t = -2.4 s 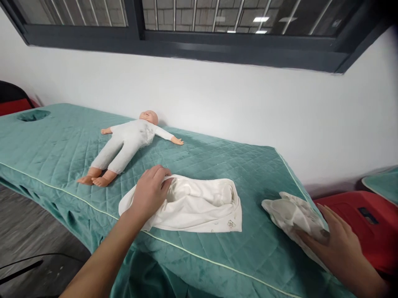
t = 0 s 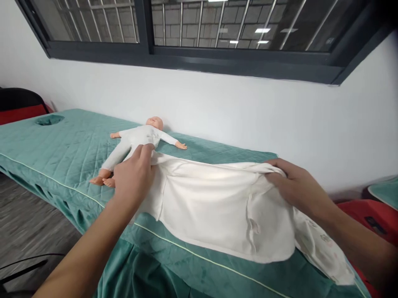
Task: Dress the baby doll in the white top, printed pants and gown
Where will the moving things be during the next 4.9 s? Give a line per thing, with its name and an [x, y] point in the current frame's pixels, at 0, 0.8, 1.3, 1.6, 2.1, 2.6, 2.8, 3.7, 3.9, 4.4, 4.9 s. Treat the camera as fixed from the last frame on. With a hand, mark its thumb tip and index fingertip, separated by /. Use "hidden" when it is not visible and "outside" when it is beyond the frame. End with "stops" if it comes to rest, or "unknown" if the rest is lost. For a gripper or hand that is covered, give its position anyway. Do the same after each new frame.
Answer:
white baby top: [215, 205] [198, 198] [202, 186] [204, 178] [205, 178] [206, 182] [206, 181] [205, 178] stops
left hand: [148, 161]/[150, 147] [181, 173]/[180, 172] [192, 167]/[189, 154] [190, 162]/[191, 152] [188, 162]/[193, 154] [196, 167]/[198, 166] [195, 162]/[194, 162] [193, 159]/[189, 147] stops
right hand: [269, 172]/[260, 166] [205, 177]/[209, 171] [212, 171]/[219, 165] [214, 167]/[224, 155] [214, 167]/[221, 159] [214, 168]/[218, 163] [214, 168]/[218, 163] [213, 168]/[221, 157] [214, 166]/[222, 158] [213, 163]/[222, 156] [215, 163]/[223, 157]

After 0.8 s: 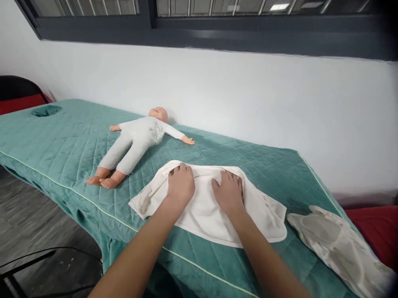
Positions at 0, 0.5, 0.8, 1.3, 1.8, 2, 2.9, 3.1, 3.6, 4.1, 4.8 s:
white baby top: [208, 203] [213, 189] [216, 179] [216, 180] [217, 183] [216, 183] [215, 179] [216, 179] [214, 179] [214, 178] [215, 181]
left hand: [188, 174]/[188, 172] [201, 167]/[198, 151] [199, 161]/[200, 148] [197, 160]/[202, 152] [206, 167]/[208, 165] [205, 161]/[203, 160] [201, 157]/[197, 143] [201, 157]/[197, 144] [201, 157]/[197, 144] [198, 156]/[197, 144] [204, 157]/[203, 154]
right hand: [216, 178]/[221, 171] [224, 172]/[232, 164] [227, 166]/[238, 153] [227, 167]/[235, 157] [226, 168]/[230, 162] [226, 168]/[230, 162] [226, 167]/[234, 155] [226, 166]/[235, 156] [225, 162]/[235, 154] [227, 162]/[236, 154] [225, 162]/[232, 157]

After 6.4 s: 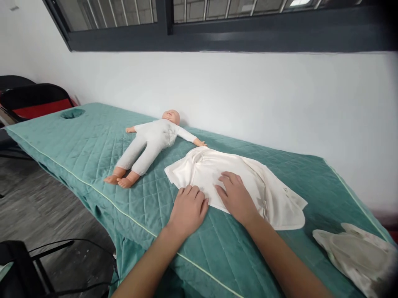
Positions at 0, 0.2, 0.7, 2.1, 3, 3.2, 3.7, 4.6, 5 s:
white baby top: [233, 182] [229, 184] [230, 184] [238, 186] [234, 189] stops
left hand: [208, 198]/[203, 202] [207, 201]/[202, 205] [174, 172]/[170, 176] [168, 160]/[176, 158] [185, 161]/[183, 164] [180, 157]/[178, 162] [220, 214]/[215, 199] [221, 203]/[221, 203] [180, 186]/[172, 177]
right hand: [218, 185]/[218, 180] [219, 198]/[222, 206] [201, 163]/[201, 168] [206, 161]/[212, 155] [226, 164]/[225, 159] [224, 164]/[224, 160] [223, 163]/[223, 159] [226, 163]/[225, 160] [212, 157]/[210, 151]

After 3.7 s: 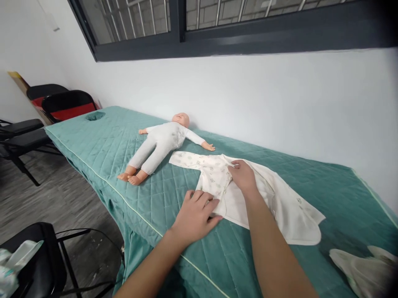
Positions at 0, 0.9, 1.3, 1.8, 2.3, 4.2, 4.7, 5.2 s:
left hand: [223, 220]/[219, 204] [225, 209]/[225, 208] [184, 188]/[177, 179] [195, 195]/[201, 185] [191, 197]/[202, 190] [197, 197]/[206, 194] [198, 198]/[207, 196] [199, 198]/[208, 197]
right hand: [230, 167]/[230, 164] [234, 168]/[233, 165] [218, 161]/[216, 155] [214, 171]/[210, 164] [210, 167]/[210, 157] [242, 182]/[238, 173] [301, 195]/[310, 200] [306, 184]/[304, 178]

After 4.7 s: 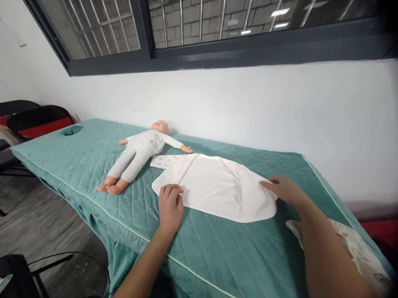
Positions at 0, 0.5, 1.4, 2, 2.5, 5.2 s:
white baby top: [215, 187] [214, 188] [214, 186] [215, 184] [214, 185] [205, 182]
left hand: [176, 195]/[183, 192] [177, 195]/[185, 193] [191, 197]/[197, 191] [197, 164]/[195, 156] [195, 165]/[197, 154] [200, 166]/[203, 165]
right hand: [262, 180]/[269, 183] [262, 170]/[262, 165] [221, 173]/[227, 162] [220, 173]/[224, 163] [222, 171]/[231, 158] unknown

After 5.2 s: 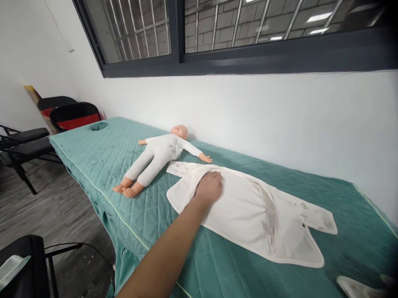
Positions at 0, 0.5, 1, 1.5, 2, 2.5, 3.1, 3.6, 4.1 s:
baby doll: [162, 151] [162, 151] [162, 151] [164, 144] [230, 181] [239, 196] [235, 195] [248, 200] [255, 205]
white baby top: [239, 209] [239, 209] [239, 209] [239, 209] [239, 209] [239, 209] [203, 206] [213, 208] [212, 207]
left hand: [220, 181]/[223, 179] [199, 170]/[206, 166] [145, 146]/[147, 148] [151, 135]/[158, 142] [214, 170]/[215, 163] unknown

